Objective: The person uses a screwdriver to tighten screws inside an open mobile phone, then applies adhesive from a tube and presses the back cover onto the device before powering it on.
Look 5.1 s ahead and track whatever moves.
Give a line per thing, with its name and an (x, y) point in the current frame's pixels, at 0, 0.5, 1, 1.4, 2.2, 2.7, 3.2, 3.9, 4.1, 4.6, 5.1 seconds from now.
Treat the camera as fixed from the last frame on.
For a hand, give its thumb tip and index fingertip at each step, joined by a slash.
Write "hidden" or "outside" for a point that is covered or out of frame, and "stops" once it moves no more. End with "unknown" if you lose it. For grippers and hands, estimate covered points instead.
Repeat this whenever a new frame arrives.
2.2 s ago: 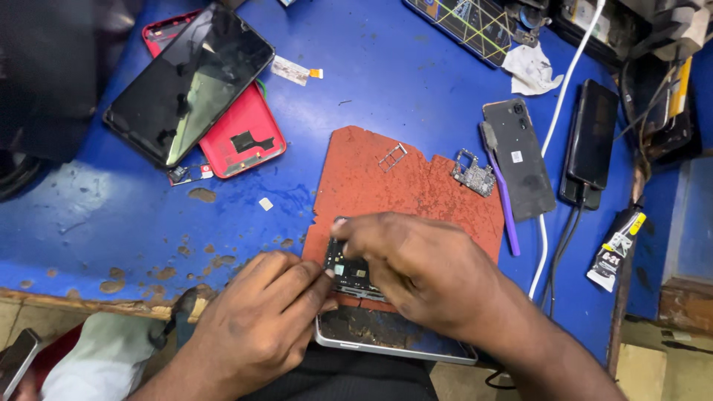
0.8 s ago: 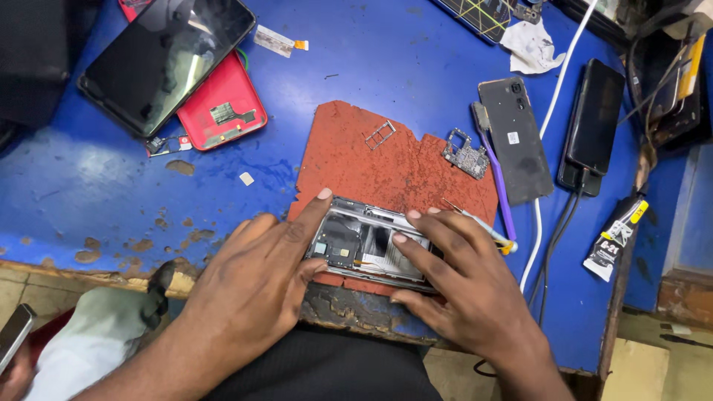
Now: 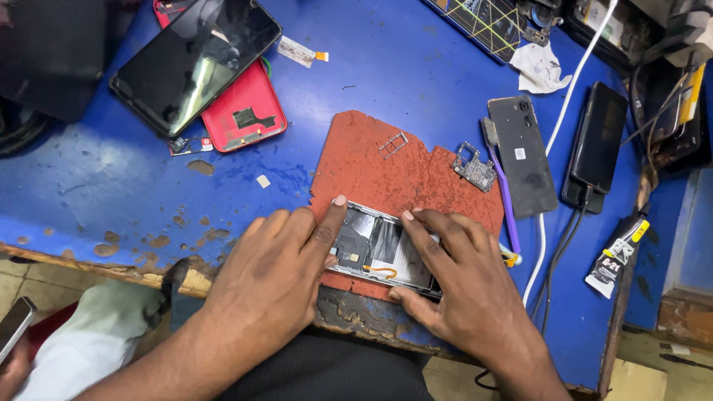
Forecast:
open silver-framed smartphone: (384, 252) (385, 249) (385, 246) (388, 264) (407, 249) (413, 229) (447, 276) (413, 269) (409, 268) (381, 253) (379, 255)
left hand: (315, 271)/(338, 198) (316, 266)/(336, 196) (323, 261)/(336, 195) (343, 293)/(360, 227) (365, 241)/(400, 231) (378, 221)/(390, 201) (403, 286)/(441, 256) (378, 283)/(375, 269) (373, 284)/(380, 263) (343, 259)/(356, 250) (347, 264)/(362, 244)
right hand: (394, 295)/(407, 217) (395, 294)/(411, 219) (396, 293)/(409, 217) (401, 307)/(409, 240) (425, 257)/(437, 248) (442, 255)/(460, 233) (470, 282)/(503, 268) (412, 273)/(419, 253) (416, 272)/(423, 254) (393, 264)/(405, 251) (391, 263)/(402, 255)

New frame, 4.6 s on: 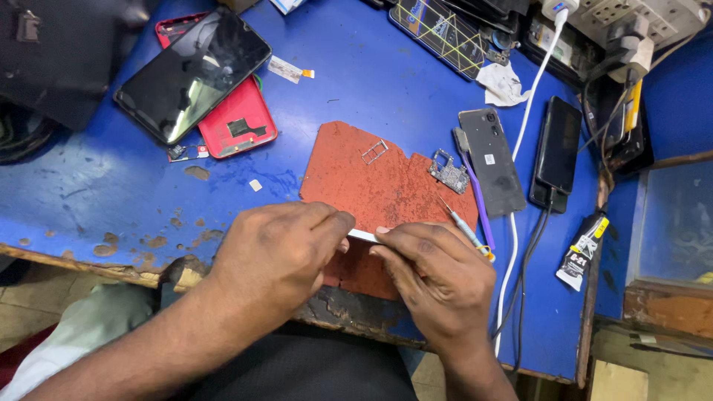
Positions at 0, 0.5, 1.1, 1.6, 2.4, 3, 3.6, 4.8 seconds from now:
open silver-framed smartphone: (363, 237) (361, 239) (390, 240) (425, 239) (400, 247) (381, 244) (392, 243) (401, 243)
left hand: (329, 246)/(341, 235) (333, 250)/(346, 229) (354, 245)/(374, 220) (370, 243)/(398, 220) (349, 244)/(368, 225) (369, 251)/(377, 235) (369, 246)/(377, 230) (379, 247)/(382, 233)
right hand: (376, 248)/(385, 233) (373, 246)/(382, 235) (406, 261)/(431, 222) (458, 262)/(474, 241) (432, 261)/(451, 243) (390, 252)/(401, 237) (408, 254)/(417, 239) (415, 254)/(426, 238)

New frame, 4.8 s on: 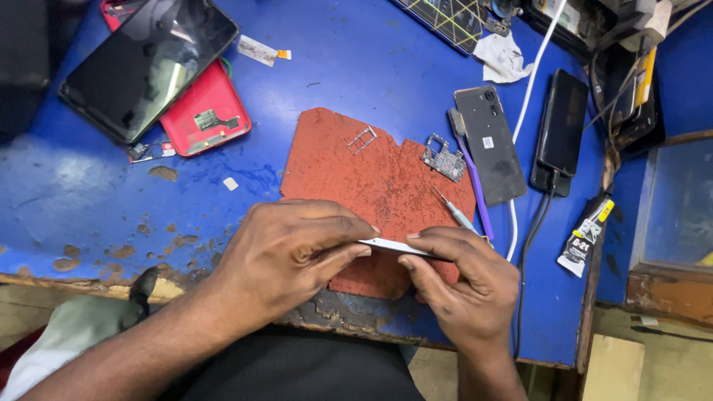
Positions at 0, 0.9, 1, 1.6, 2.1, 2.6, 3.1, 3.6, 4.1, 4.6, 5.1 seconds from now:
open silver-framed smartphone: (388, 245) (393, 244) (394, 244) (366, 233) (367, 232) (388, 242) (370, 253) (363, 262) stops
metal SIM tray: (361, 139) (361, 139) (361, 139) (361, 139) (361, 139) (361, 139) (361, 139) (361, 139) (366, 184) (371, 227) (376, 226)
left hand: (363, 251)/(366, 235) (361, 249)/(367, 234) (361, 244)/(369, 227) (322, 220)/(329, 177) (327, 221)/(337, 178) (230, 198)/(234, 164) (213, 207)/(214, 194) (224, 208)/(215, 202) (266, 205)/(258, 199) (344, 224)/(347, 217) (340, 229)/(351, 207)
right hand: (405, 254)/(416, 237) (415, 253)/(424, 239) (415, 260)/(430, 236) (429, 254)/(436, 231) (433, 255)/(435, 228) (436, 262)/(449, 246) (401, 294)/(403, 285) (379, 174)/(372, 148) (360, 171)/(367, 158) (395, 252)/(397, 232) (389, 239)/(396, 217)

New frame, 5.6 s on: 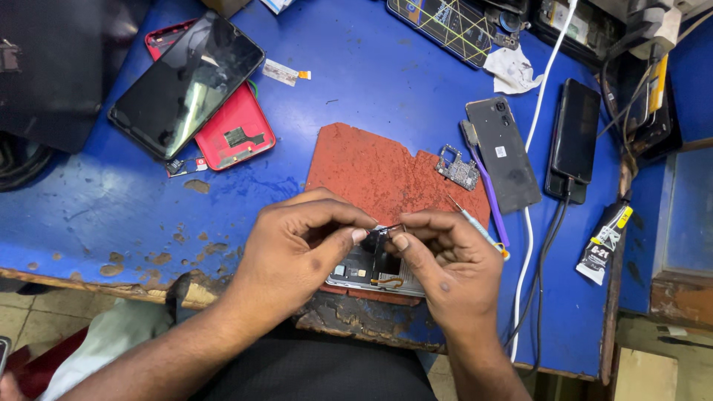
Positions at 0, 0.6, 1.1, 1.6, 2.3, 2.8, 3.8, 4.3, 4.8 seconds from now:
open silver-framed smartphone: (381, 263) (381, 263) (381, 263) (381, 263) (400, 262) (421, 249) (339, 186) (326, 183) (388, 232)
metal SIM tray: (388, 228) (380, 232) (374, 236) (371, 239) (447, 237) (542, 247) (456, 257) hidden hidden
left hand: (359, 236)/(369, 226) (364, 240)/(367, 205) (365, 243)/(370, 198) (364, 249)/(369, 197) (369, 306)/(394, 232) (410, 288)/(401, 244) (395, 251)/(384, 191) (384, 249)/(362, 187) (381, 259)/(410, 222)
right hand: (402, 238)/(408, 217) (395, 239)/(395, 220) (388, 245)/(386, 228) (387, 249)/(385, 231) (449, 242)/(467, 221) (543, 251)/(584, 250) (457, 266)/(499, 253) (418, 266)/(431, 254) (515, 240)/(522, 220)

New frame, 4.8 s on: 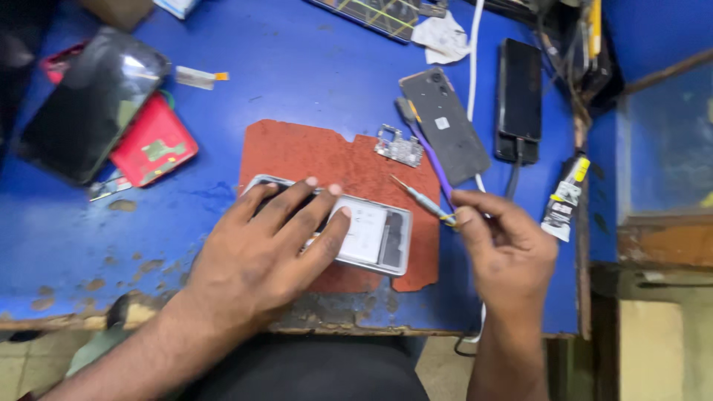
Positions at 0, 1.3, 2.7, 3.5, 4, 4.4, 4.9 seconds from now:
black and white adhesive tube: (566, 198) (434, 259) (279, 214) (297, 192) (369, 200) (427, 207) (453, 229)
small black glue cap with pin: hidden hidden (158, 224) (165, 223) (185, 221) (201, 223) (202, 223)
left hand: (316, 256)/(337, 213) (303, 270)/(296, 226) (167, 220)/(174, 227) (172, 222)/(177, 234) (203, 222)/(197, 206) (207, 222)/(211, 207) (210, 219)/(212, 206)
right hand: (460, 210)/(464, 189) (457, 262)/(474, 247) (335, 208)/(314, 199) (352, 183)/(339, 178) (416, 191)/(403, 189) (473, 200)/(463, 200) (501, 229)/(487, 223)

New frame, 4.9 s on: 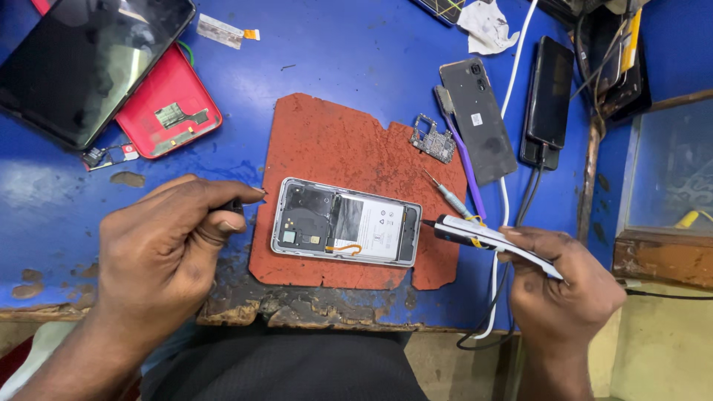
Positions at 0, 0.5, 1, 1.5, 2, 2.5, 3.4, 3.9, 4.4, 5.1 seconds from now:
black and white adhesive tube: (492, 243) (490, 275) (485, 282) (461, 276) (426, 270) (393, 264) (353, 257) (355, 233) (359, 205) (378, 190)
small black glue cap with pin: (232, 206) (233, 206) (234, 205) (233, 205) (231, 208) (226, 213) (186, 196) (180, 197) (184, 198) (192, 195)
left hand: (243, 203)/(245, 187) (245, 204)/(248, 188) (248, 205)/(248, 188) (249, 207)/(246, 189) (248, 212)/(245, 191) (241, 216)/(239, 195) (197, 200)/(186, 182) (194, 200)/(183, 181) (199, 198)/(190, 183) (204, 199)/(195, 182)
right hand: (531, 247)/(522, 241) (516, 271)/(518, 265) (502, 273)/(512, 275) (484, 270)/(487, 267) (450, 261)/(450, 259) (429, 264)/(418, 250) (391, 248)/(376, 239) (402, 236)/(379, 218) (399, 199)/(382, 191) (396, 184)/(403, 182)

